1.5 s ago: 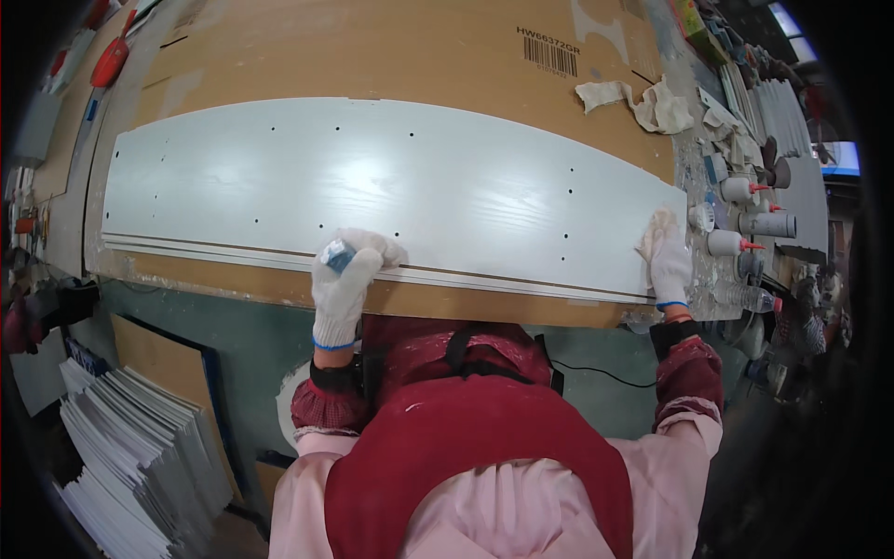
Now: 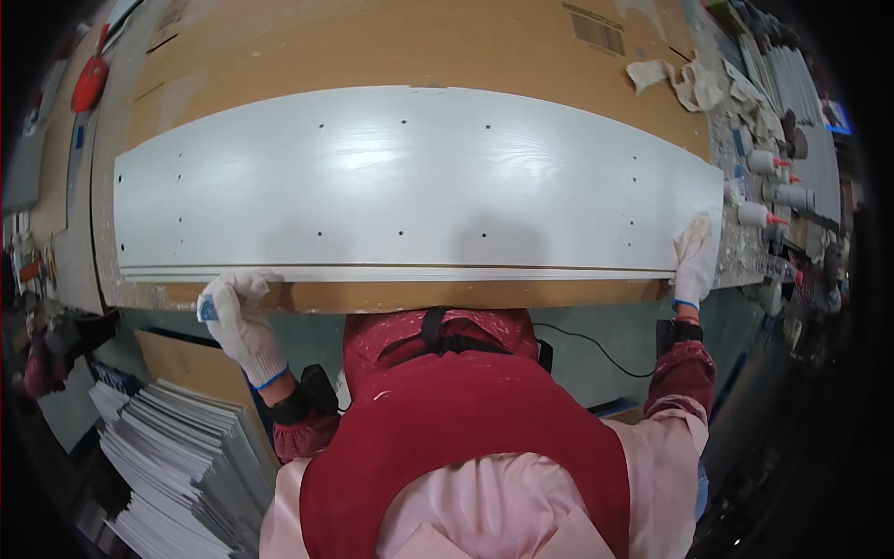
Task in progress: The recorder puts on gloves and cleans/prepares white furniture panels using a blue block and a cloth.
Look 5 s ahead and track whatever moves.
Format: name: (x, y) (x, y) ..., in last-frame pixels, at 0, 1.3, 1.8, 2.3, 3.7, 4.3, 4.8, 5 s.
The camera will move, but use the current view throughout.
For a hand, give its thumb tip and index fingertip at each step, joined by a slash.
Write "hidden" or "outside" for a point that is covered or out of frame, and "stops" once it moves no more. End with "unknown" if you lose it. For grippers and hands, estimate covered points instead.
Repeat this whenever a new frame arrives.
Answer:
small blue block: (207, 309) (124, 327) (120, 306) (122, 304) stops
beige wiping cloth: (689, 238) (257, 219) (196, 201) (210, 175) (144, 176) (247, 177) (125, 185) (126, 209)
left hand: (220, 280)/(240, 294) (127, 310)/(131, 306) (124, 290)/(126, 285) (127, 290)/(127, 284) stops
right hand: (696, 236)/(701, 238) (257, 217)/(252, 191) (201, 211)/(194, 184) (207, 172)/(209, 153) (144, 176)/(146, 164) (247, 177)/(244, 162) (124, 180)/(127, 169) (127, 210)/(127, 199)

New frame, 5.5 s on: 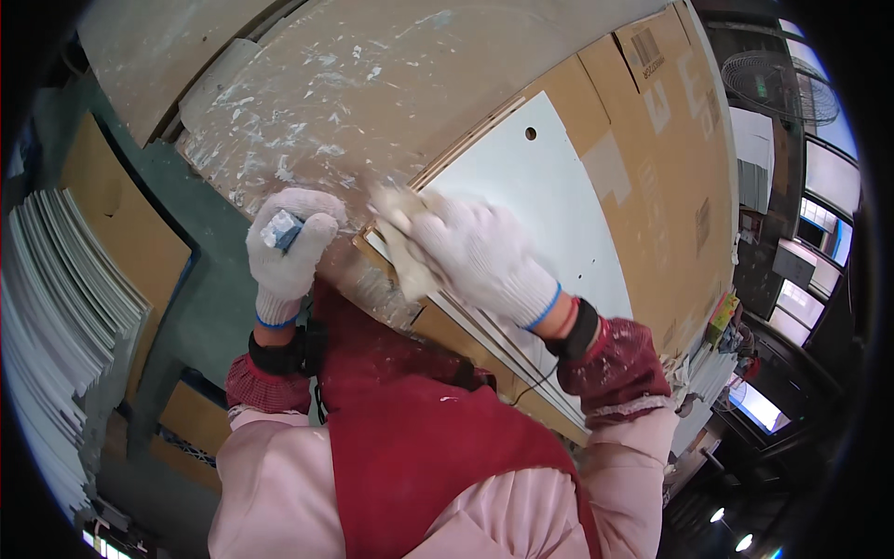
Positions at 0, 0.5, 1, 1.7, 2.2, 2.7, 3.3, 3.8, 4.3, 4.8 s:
small blue block: (282, 231) (282, 217) (271, 189) (526, 324) (518, 329) (517, 327) (532, 342) (510, 315) (522, 321) (557, 405)
beige wiping cloth: (402, 240) (574, 353) (525, 312) (612, 398) (599, 369) (602, 371) (600, 423) (544, 412) (540, 421) (613, 451)
left hand: (323, 219)/(324, 208) (323, 207)/(325, 199) (305, 178)/(313, 187) (541, 314)/(535, 318) (535, 317)/(532, 314) (533, 314)/(531, 308) (549, 329)/(539, 328) (533, 305)/(526, 298) (542, 308)/(530, 305) (563, 390)/(558, 386)
right hand: (430, 253)/(437, 236) (577, 347)/(584, 331) (497, 321)/(527, 295) (597, 388)/(607, 388) (574, 375)/(592, 350) (577, 372)/(598, 356) (600, 412)/(600, 410) (544, 410)/(550, 399) (545, 415)/(550, 406) (612, 451)/(618, 450)

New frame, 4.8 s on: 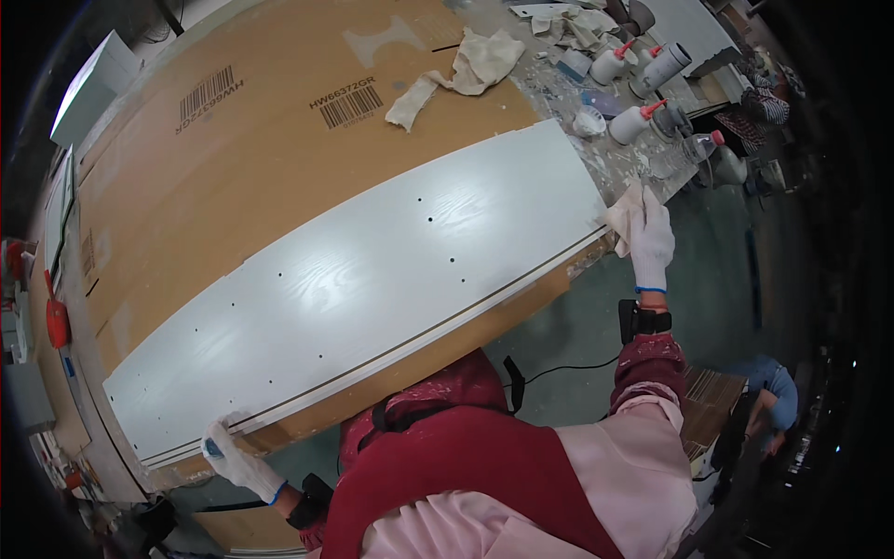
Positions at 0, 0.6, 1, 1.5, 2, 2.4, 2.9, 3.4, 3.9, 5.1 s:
small blue block: (211, 447) (225, 441) (225, 457) (241, 474) (208, 464) (217, 470) (235, 487) stops
long white furniture panel: (300, 314) (300, 314) (280, 321) (294, 362) (305, 353) (312, 353) (311, 375) (273, 392) (271, 389) (269, 384)
left hand: (216, 427)/(226, 423) (227, 423)/(229, 422) (226, 441)/(227, 436) (241, 459)/(245, 456) (204, 447)/(210, 445) (211, 453)/(217, 449) (234, 469)/(231, 464) stops
right hand: (634, 210)/(644, 191) (456, 197)/(436, 161) (267, 293)/(245, 255) (325, 350)/(275, 320) (448, 379)/(411, 365) (436, 369)/(410, 355) (410, 407)/(374, 353) (226, 414)/(189, 379) (245, 418)/(207, 386) (178, 369)/(159, 340)

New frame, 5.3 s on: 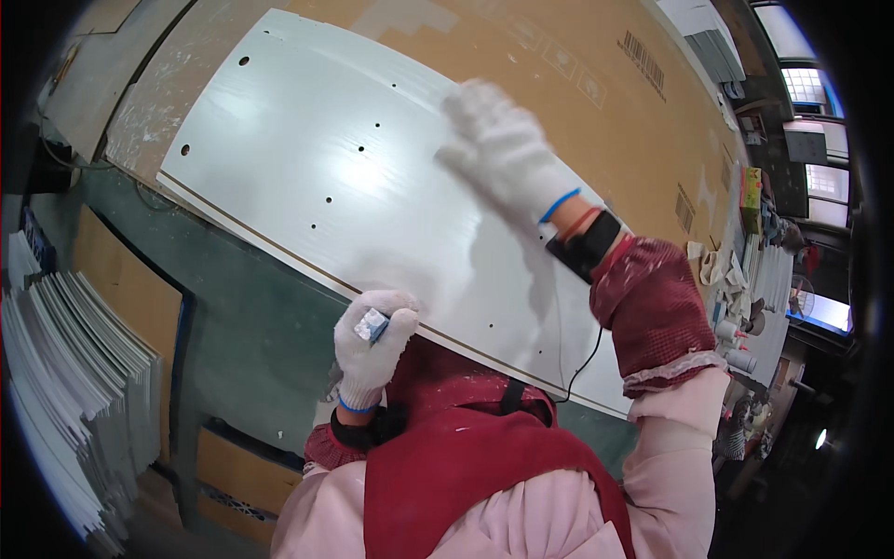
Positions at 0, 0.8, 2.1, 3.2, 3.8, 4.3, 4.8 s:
small blue block: (372, 326) (367, 311) (458, 303) (657, 382) (664, 431) (688, 383) (703, 363)
long white furniture panel: (496, 266) (528, 291) (555, 277) (685, 386) (682, 379) (683, 367) (689, 363)
left hand: (411, 313)/(405, 302) (403, 295)/(403, 294) (492, 305)/(472, 295) (666, 396)/(663, 371) (662, 372)/(681, 350) (664, 359)/(682, 333) (666, 360)/(685, 336)
right hand: (461, 141)/(476, 89) (557, 371)/(576, 346) (645, 255)/(649, 245) (640, 396)/(661, 378) (662, 435)/(670, 423) (689, 388)/(690, 376) (704, 369)/(709, 359)

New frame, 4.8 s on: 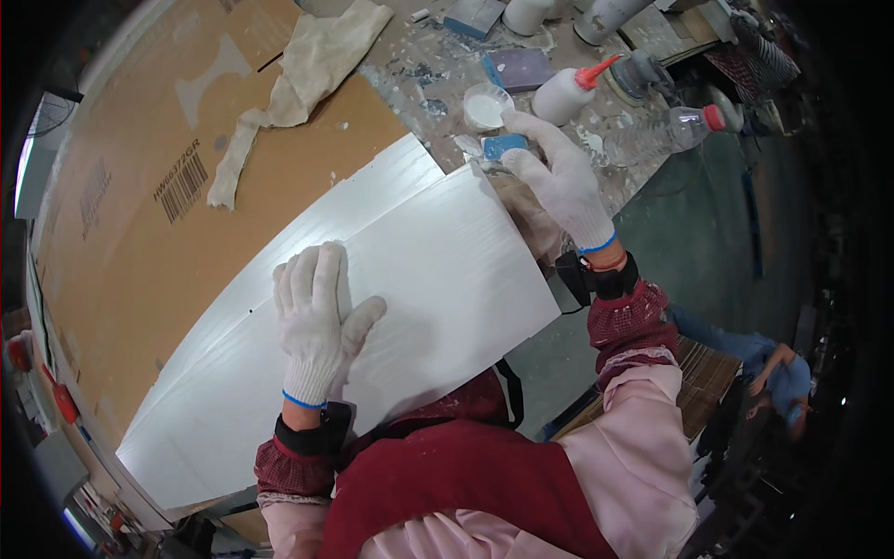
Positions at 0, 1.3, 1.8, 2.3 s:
small blue block: (506, 147) (477, 140) (482, 138) (513, 139)
right hand: (520, 153)/(514, 118) (487, 146)/(475, 118) (491, 149)/(479, 116) (524, 144)/(517, 118)

